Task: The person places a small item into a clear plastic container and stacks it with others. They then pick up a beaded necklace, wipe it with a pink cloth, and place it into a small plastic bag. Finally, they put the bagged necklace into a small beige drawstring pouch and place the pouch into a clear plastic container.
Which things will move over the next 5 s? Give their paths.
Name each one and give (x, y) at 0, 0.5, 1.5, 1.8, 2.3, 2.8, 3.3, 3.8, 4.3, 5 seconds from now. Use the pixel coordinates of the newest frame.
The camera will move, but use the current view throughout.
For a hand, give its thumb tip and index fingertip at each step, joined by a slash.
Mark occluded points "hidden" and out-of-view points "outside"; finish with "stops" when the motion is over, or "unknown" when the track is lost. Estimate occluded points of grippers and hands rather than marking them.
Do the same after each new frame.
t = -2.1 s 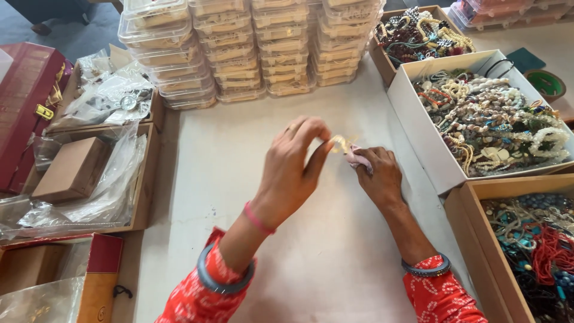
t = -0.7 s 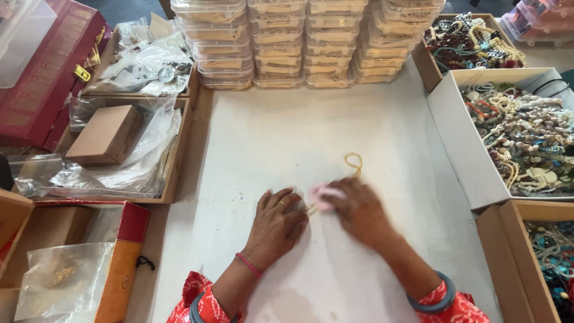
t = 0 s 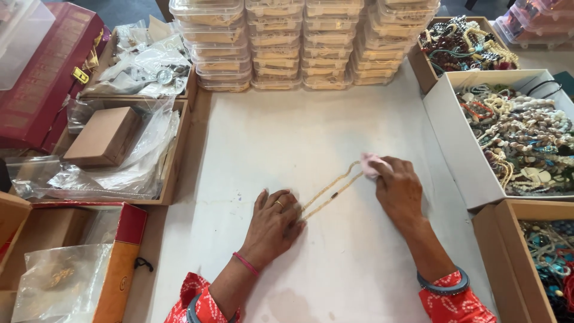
cream beaded necklace: (331, 190) (329, 196) (356, 176) (365, 157) (330, 184) (328, 193) (320, 201) (354, 175) (358, 185) (369, 185)
pink cloth: (371, 165) (363, 169) (381, 160) (381, 159) (381, 160) (359, 173) (341, 182) (317, 198) (305, 216) (314, 210)
left hand: (301, 225)/(296, 218) (301, 225)/(295, 223) (354, 170)/(350, 160) (350, 144)/(351, 143) (305, 228)/(303, 210) (300, 237)/(302, 223) (299, 238)/(302, 222) (299, 238)/(301, 224) (299, 237)/(300, 230) (296, 236)/(299, 229)
right hand: (378, 177)/(368, 165) (370, 178)/(362, 165) (390, 171)/(383, 155) (392, 171)/(385, 155) (383, 169)/(383, 153) (367, 183)/(361, 169) (350, 190)/(338, 177) (327, 210)/(316, 193) (322, 226)/(309, 212) (324, 225)/(313, 208)

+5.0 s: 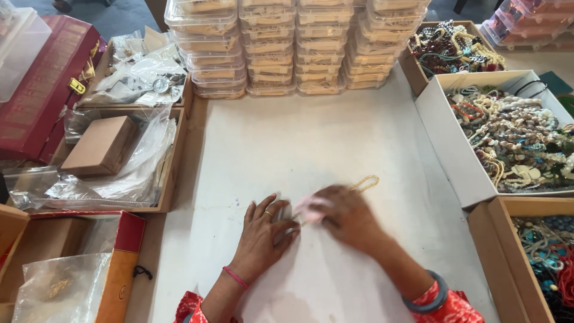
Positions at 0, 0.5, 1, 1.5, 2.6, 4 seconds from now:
cream beaded necklace: (363, 185) (352, 192) (336, 199) (346, 222) (337, 180) (336, 211)
pink cloth: (310, 211) (298, 222) (388, 162) (381, 165) (314, 213) (364, 176)
left hand: (293, 237)/(295, 230) (292, 238)/(297, 227) (289, 231)/(292, 227) (347, 204)/(349, 203) (317, 261)/(318, 250) (308, 250)/(311, 232)
right hand: (320, 225)/(309, 209) (318, 227)/(303, 214) (389, 170)/(390, 155) (385, 173)/(384, 160) (324, 225)/(311, 214) (371, 187)/(362, 171)

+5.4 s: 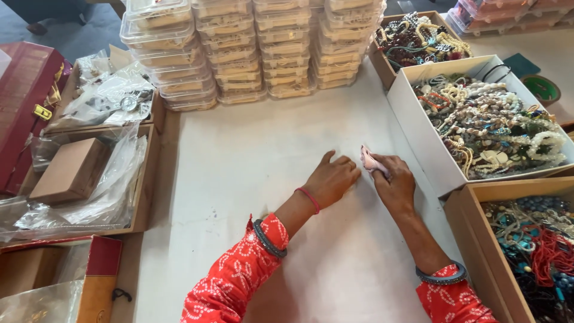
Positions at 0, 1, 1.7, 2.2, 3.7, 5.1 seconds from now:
cream beaded necklace: hidden (343, 185) (311, 209) (305, 211) (317, 193) (317, 193)
pink cloth: (371, 161) (282, 218) (329, 187) (315, 196) hidden hidden
large clear plastic bag: (40, 305) (40, 305) (40, 305) (40, 305) (37, 321) outside
left hand: (349, 182)/(352, 178) (270, 237)/(277, 235) (269, 238)/(275, 235) (267, 238)/(273, 235) outside outside
right hand: (375, 170)/(373, 154) (300, 226)/(282, 212) (339, 194)/(328, 180) (326, 202)/(315, 188) (313, 186)/(311, 170) (313, 180)/(313, 166)

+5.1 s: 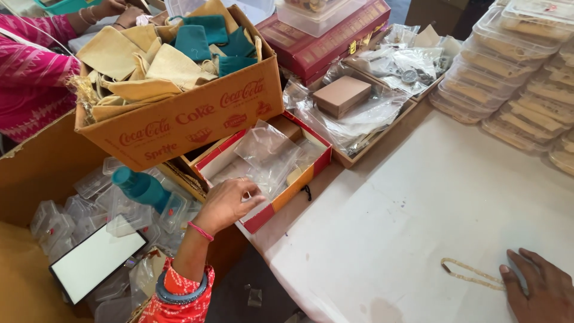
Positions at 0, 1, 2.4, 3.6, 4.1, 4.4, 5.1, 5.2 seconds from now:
cream beaded necklace: (472, 274) (472, 274) (522, 307) (459, 268) (463, 263) (460, 240) (461, 265) (460, 268)
small clear zip bag: (250, 194) (474, 249) (392, 204) stops
left hand: (264, 199)/(256, 194) (447, 222)/(455, 228) (473, 267)/(496, 255) (487, 252)/(496, 268) (492, 253)/(493, 265) (487, 222)/(505, 229) (490, 266)/(497, 266) (488, 273)/(493, 270)
right hand: (506, 269)/(517, 257) (480, 266)/(469, 254) (491, 278)/(491, 271) (501, 276)/(508, 268) (500, 274)/(509, 265) (497, 274)/(505, 269) (501, 276)/(510, 267) (500, 275)/(509, 266)

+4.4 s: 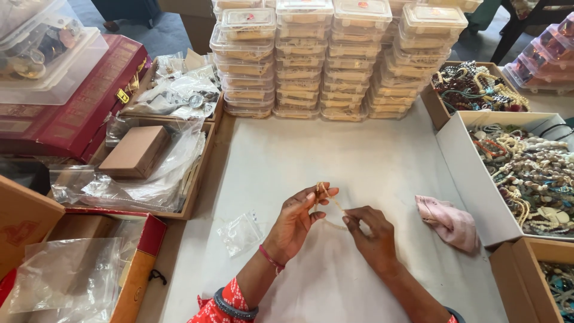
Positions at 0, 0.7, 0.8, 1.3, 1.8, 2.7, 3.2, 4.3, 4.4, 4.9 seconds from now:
cream beaded necklace: (326, 196) (338, 212) (339, 215) (337, 211) (322, 196) (338, 214) (333, 208) (330, 207) (333, 209) (331, 212)
left hand: (311, 193)/(326, 187) (337, 219)/(342, 213) (339, 224)/(342, 217) (334, 214)/(338, 214) (319, 198)/(325, 188) (340, 224)/(340, 215) (331, 213)/(335, 204) (333, 214)/(333, 200) (340, 225)/(333, 202) (334, 224)/(333, 206)
right hand: (346, 217)/(348, 210) (348, 219)/(348, 209) (347, 218)/(347, 208) (346, 218)/(347, 200) (345, 219)/(345, 212) (352, 212)/(353, 202) (338, 221)/(339, 202) (346, 219)/(345, 213) (346, 219)/(345, 211) (344, 223)/(342, 205)

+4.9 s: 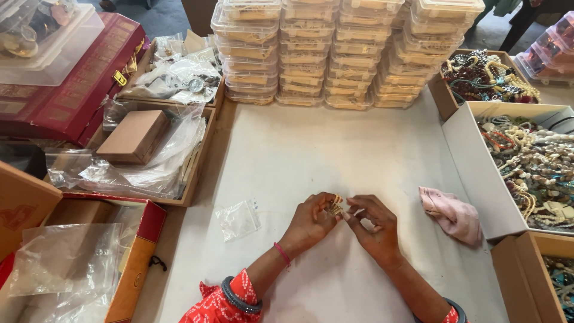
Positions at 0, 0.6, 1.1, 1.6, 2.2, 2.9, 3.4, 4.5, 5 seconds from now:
cream beaded necklace: (335, 205) (336, 213) (340, 214) (337, 210) (341, 214) (341, 215) (340, 211) (340, 206) (348, 193)
left hand: (338, 218)/(337, 200) (338, 219)/(339, 210) (343, 220)/(340, 199) (337, 214)/(332, 193) (338, 219)/(337, 196) (340, 223)/(336, 202) (338, 216)/(337, 192) (323, 207)/(322, 190) (271, 187)/(267, 176)
right hand: (348, 216)/(347, 198) (338, 225)/(341, 213) (346, 219)/(346, 203) (343, 218)/(340, 197) (345, 221)/(344, 203) (346, 219)/(346, 202) (345, 217)/(344, 204) (346, 203)/(347, 197) (375, 188)/(373, 180)

